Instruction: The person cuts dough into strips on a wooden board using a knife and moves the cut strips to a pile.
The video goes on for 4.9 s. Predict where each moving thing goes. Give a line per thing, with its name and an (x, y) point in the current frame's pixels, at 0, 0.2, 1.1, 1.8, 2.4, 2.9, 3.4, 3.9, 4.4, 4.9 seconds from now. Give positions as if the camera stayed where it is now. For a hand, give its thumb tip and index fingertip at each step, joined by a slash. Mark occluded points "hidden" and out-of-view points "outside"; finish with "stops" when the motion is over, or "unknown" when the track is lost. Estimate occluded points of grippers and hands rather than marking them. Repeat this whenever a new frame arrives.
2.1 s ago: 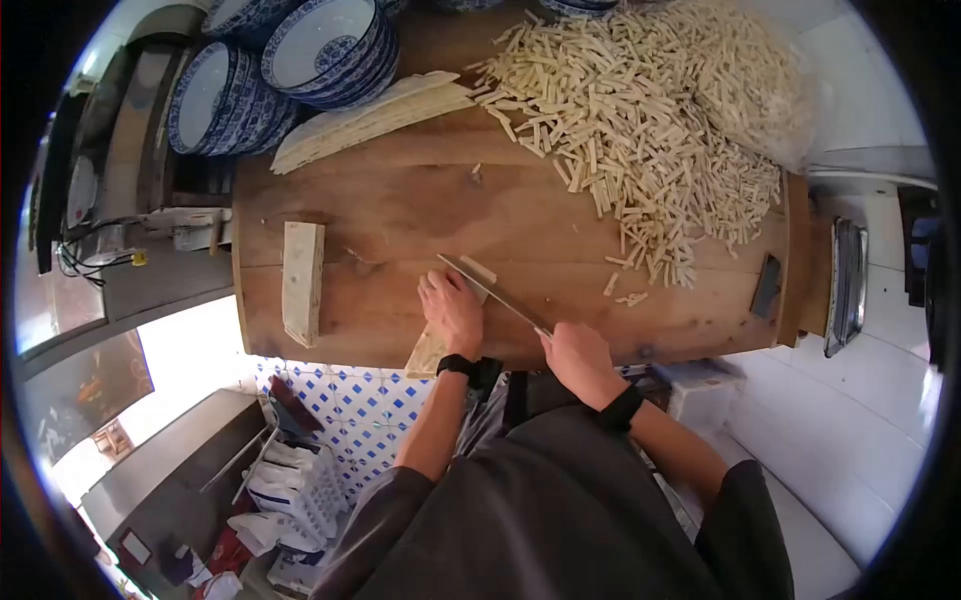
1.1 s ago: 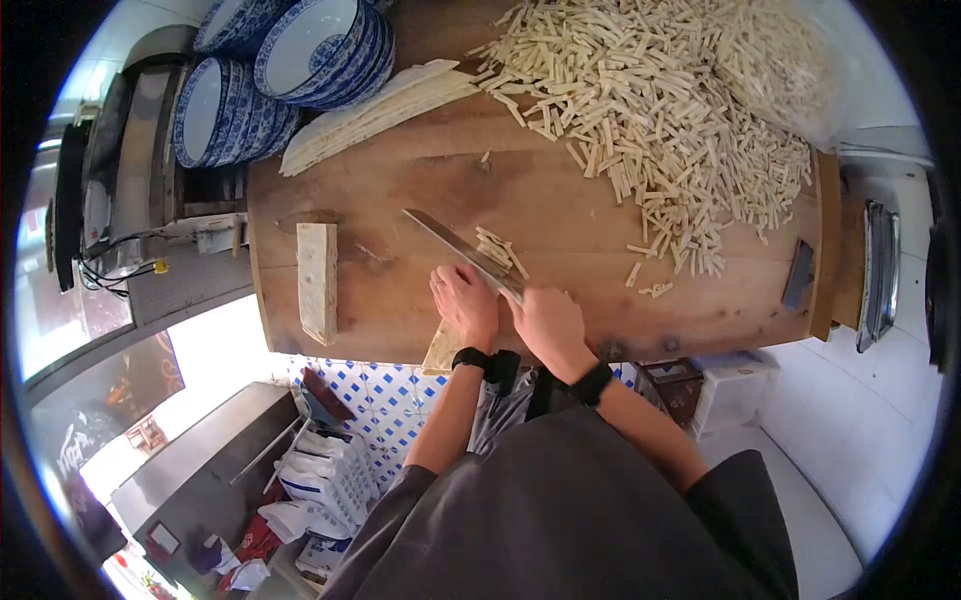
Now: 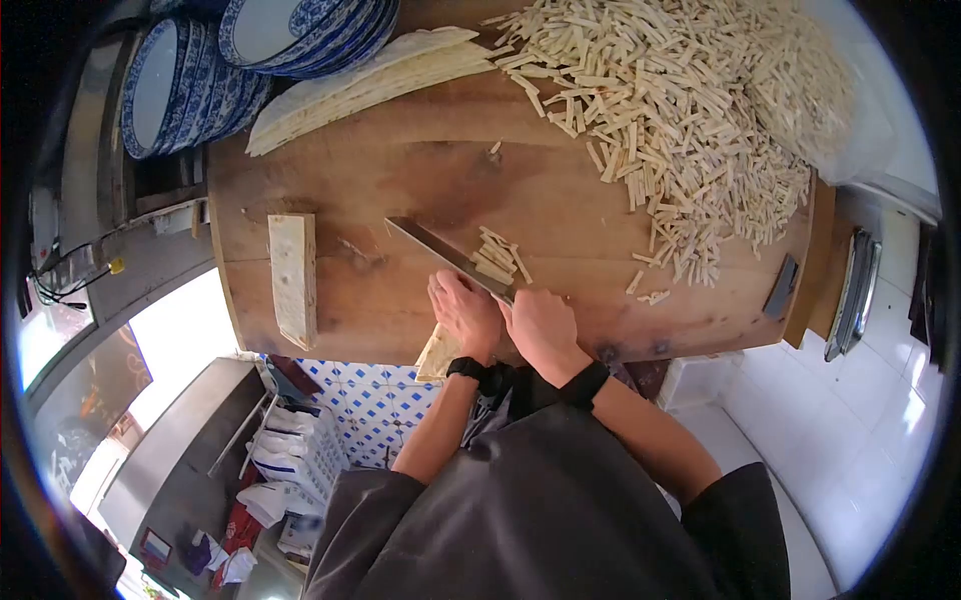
large kitchen knife: (453, 258) (440, 251) (506, 308) (445, 256) (489, 300) (493, 310) (447, 269) (443, 236) (483, 314) (489, 310)
stack of flat dough sheets: (458, 321) (454, 323) (457, 329) (454, 331) (454, 336) stops
left hand: (468, 275)/(460, 280) (464, 276)/(459, 281) (462, 277)/(451, 280) (461, 277)/(458, 285) (465, 282)/(455, 287) (460, 286)/(450, 288) (466, 290)/(457, 294) (460, 280)/(454, 290) (457, 286)/(451, 294) (460, 293)/(453, 300)
right hand: (502, 304)/(523, 310) (490, 292)/(510, 298) (548, 357)/(570, 361) (490, 299)/(512, 306) (528, 345)/(554, 353) (530, 351)/(558, 355) (490, 315)/(514, 317) (471, 278)/(502, 293) (517, 361)/(550, 368) (524, 350)/(558, 363)

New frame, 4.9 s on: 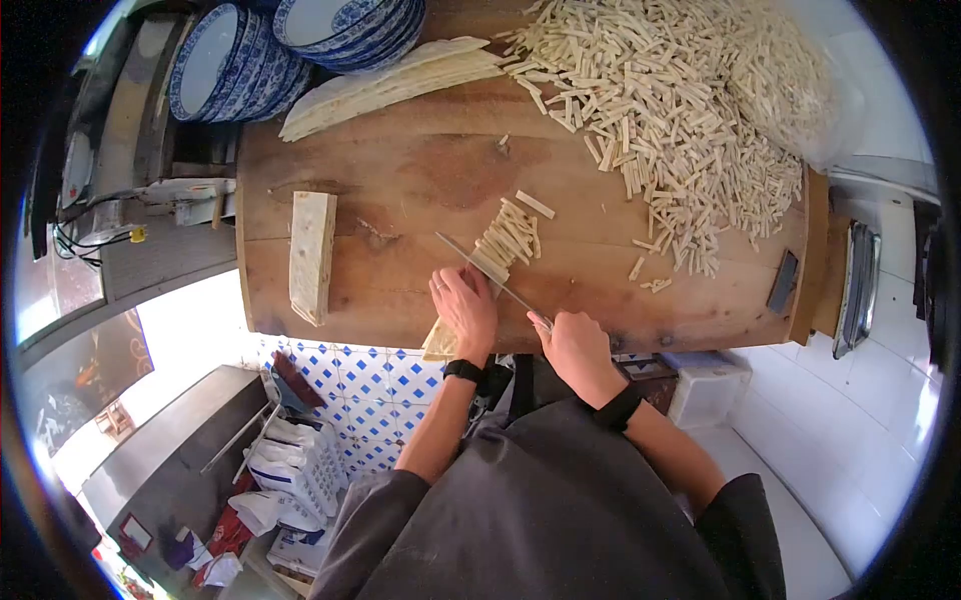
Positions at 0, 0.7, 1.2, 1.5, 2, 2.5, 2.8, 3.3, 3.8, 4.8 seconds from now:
large kitchen knife: (495, 280) (452, 246) (472, 262) (485, 285) (478, 275) (434, 246) (433, 231) (479, 286) (502, 298) (474, 220)
small bunch of cut dough strips: (510, 234) (510, 234) (510, 234) (510, 234) (510, 234) (510, 234) (510, 234) (510, 234) (510, 234) (538, 227)
right hand: (530, 318)/(563, 336) (490, 287)/(515, 298) (509, 308)/(535, 320) (526, 328)/(553, 340) (518, 324)/(542, 334) (475, 291)/(496, 288) (467, 271)/(492, 285) (517, 331)/(546, 344) (540, 341)/(571, 359) (508, 262)/(531, 285)

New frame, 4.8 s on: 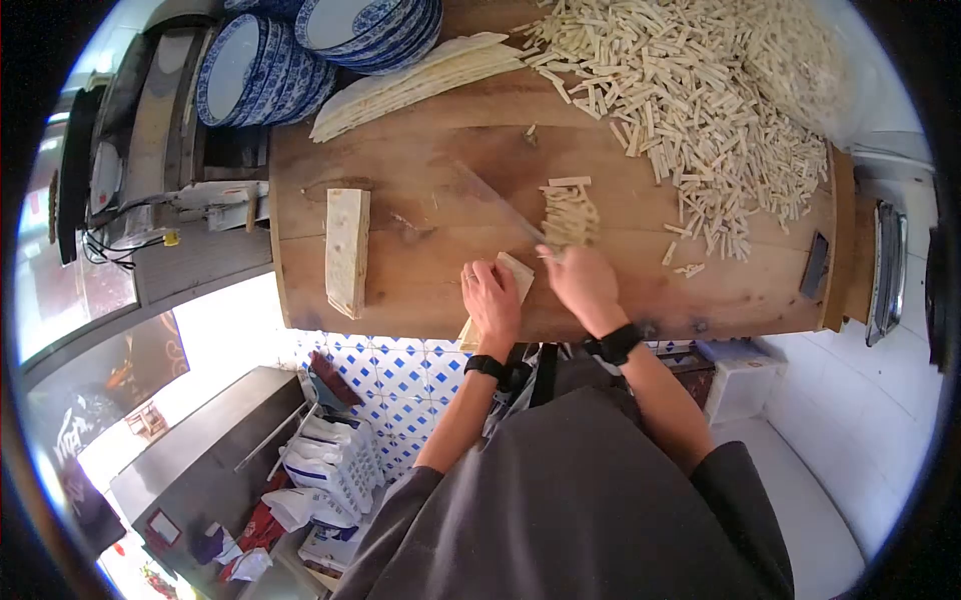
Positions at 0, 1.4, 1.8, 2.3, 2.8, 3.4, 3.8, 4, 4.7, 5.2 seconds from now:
large kitchen knife: (506, 208) (506, 271) (469, 245) (485, 216) (521, 294) (521, 295) (509, 282) (497, 274) (511, 277) (532, 242)
small bunch of cut dough strips: (569, 214) (590, 212) stops
left hand: (499, 266)/(491, 272) (499, 268)/(492, 279) (505, 282)/(492, 280) (497, 270)/(489, 275) (496, 273)/(490, 278) (496, 282)/(488, 290) stops
right hand: (541, 248)/(565, 271) (542, 309)/(576, 329) (506, 293)/(528, 289) (524, 261)/(552, 284) (563, 338)/(588, 350) (565, 335)/(586, 339) (553, 326)/(576, 331) (537, 319)/(559, 321) (548, 310)/(570, 324) (565, 286)/(584, 299)

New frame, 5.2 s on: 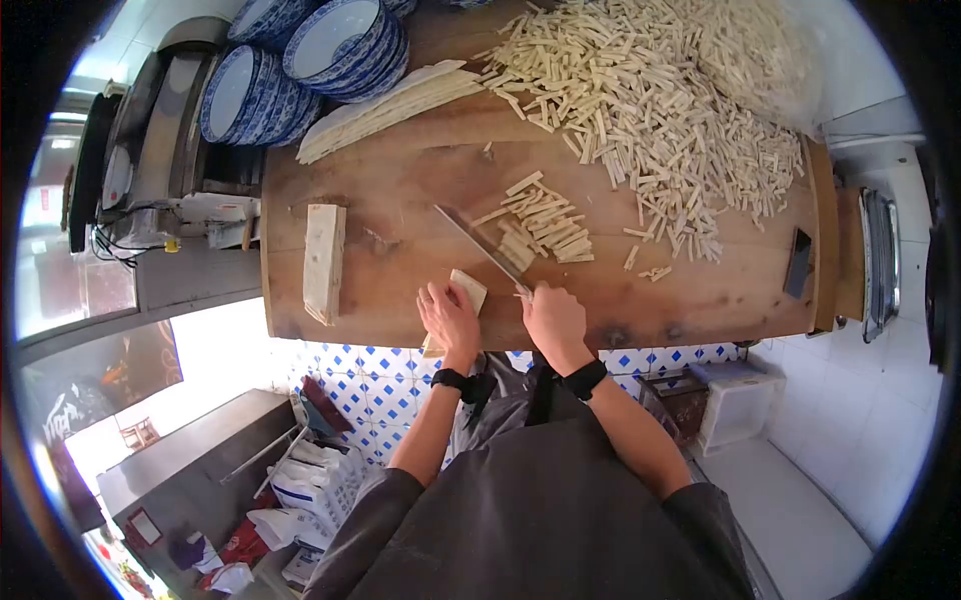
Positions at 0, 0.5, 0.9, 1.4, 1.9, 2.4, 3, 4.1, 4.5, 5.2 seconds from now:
large kitchen knife: (485, 247) (471, 295) (477, 301) (477, 299) (437, 270) (440, 271) (480, 302) (473, 313) (451, 288) (392, 231)
left hand: (453, 286)/(448, 294) (459, 289)/(445, 290) (455, 288)/(445, 292) (453, 290)/(447, 294) (456, 295)/(448, 296) (450, 287)/(445, 296) (452, 292)/(444, 295) (454, 296)/(445, 295) (457, 300)/(446, 297) (462, 303)/(447, 283)
right hand: (518, 288)/(540, 303) (512, 338)/(533, 342) (522, 344)/(546, 351) (516, 340)/(544, 353) (468, 304)/(495, 313) (479, 309)/(505, 317) (526, 340)/(551, 352) (515, 354)/(538, 361) (488, 340)/(509, 341) (422, 269)/(446, 276)

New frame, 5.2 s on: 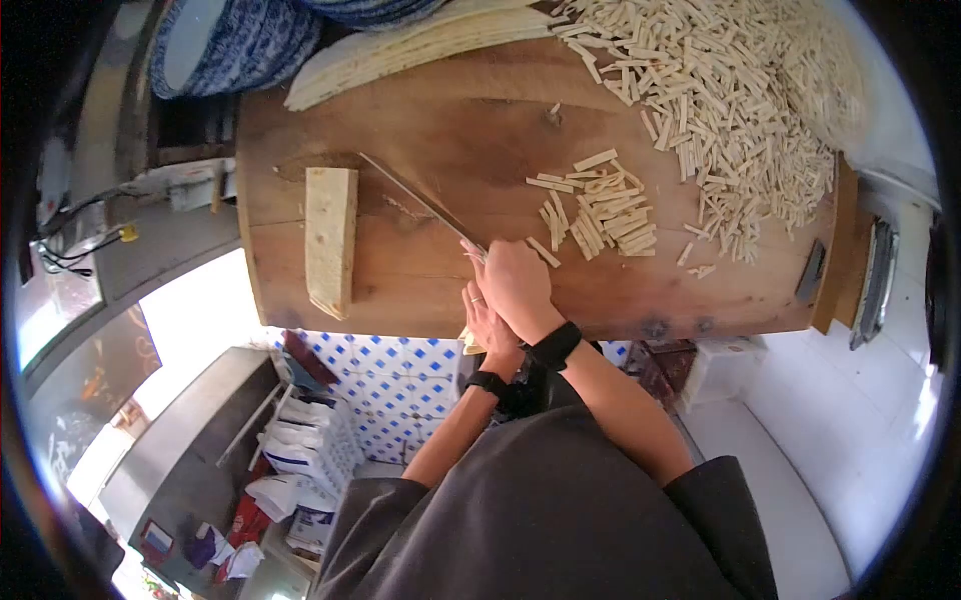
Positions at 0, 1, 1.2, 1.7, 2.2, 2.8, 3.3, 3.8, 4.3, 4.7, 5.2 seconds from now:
large kitchen knife: (428, 206) (541, 319) (543, 319) (539, 319) (502, 283) (485, 263) (528, 291) (636, 234) (609, 281) (593, 263) (564, 261)
stack of flat dough sheets: (490, 313) (500, 317) (498, 315) (500, 317) (496, 316) (490, 320) (500, 321) (501, 313) (515, 290) (539, 282) (537, 280)
small bunch of cut dough strips: (605, 206) (605, 206) (605, 206) (605, 206) (605, 206) (605, 206) (605, 206) (650, 177) stops
left hand: (511, 292)/(494, 270) (505, 289)/(490, 289) (504, 290)/(491, 288) (505, 296)/(493, 293) (504, 295)/(497, 300) (505, 296)/(500, 295) (504, 289)/(495, 299) (525, 312)/(496, 293) (538, 294)/(512, 267) (562, 284)/(531, 253) (540, 266)/(530, 264)
right hand: (471, 258)/(496, 264) (579, 366)/(596, 368) (583, 372)/(599, 370) (578, 370)/(595, 372) (544, 342)/(564, 349) (525, 318)/(548, 325) (564, 340)/(584, 348) (654, 286)/(666, 302) (631, 333)/(643, 343) (618, 310)/(629, 322) (596, 319)/(608, 319)

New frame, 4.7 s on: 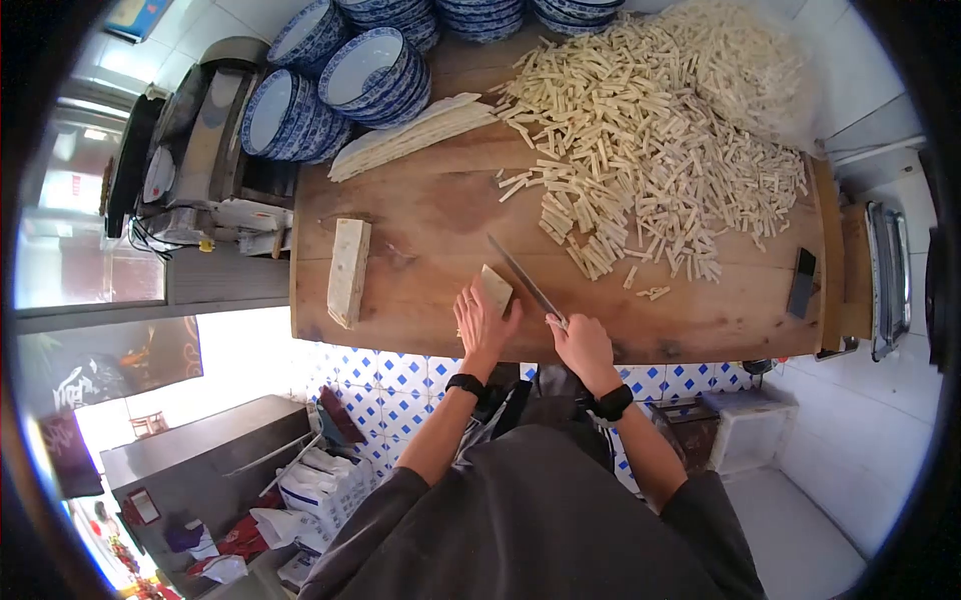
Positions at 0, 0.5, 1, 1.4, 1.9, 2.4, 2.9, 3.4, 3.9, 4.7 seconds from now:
large kitchen knife: (526, 280) (505, 282) (521, 273) (508, 291) (506, 297) (512, 304) (493, 287) (467, 263) (445, 244) (563, 271)
left hand: (508, 304)/(477, 276) (484, 286)/(479, 286) (486, 281)/(482, 289) (485, 282)/(474, 286) (489, 288)/(473, 286) (492, 292)/(473, 289) (485, 291)/(477, 293) stops
right hand: (550, 318)/(571, 335) (536, 330)/(552, 335) (537, 327)/(547, 327) (539, 331)/(556, 345) (543, 341)/(557, 350) (547, 343)/(572, 360) (519, 319)/(553, 336) (488, 289)/(519, 306) (468, 275)/(500, 292) (588, 323)/(590, 336)

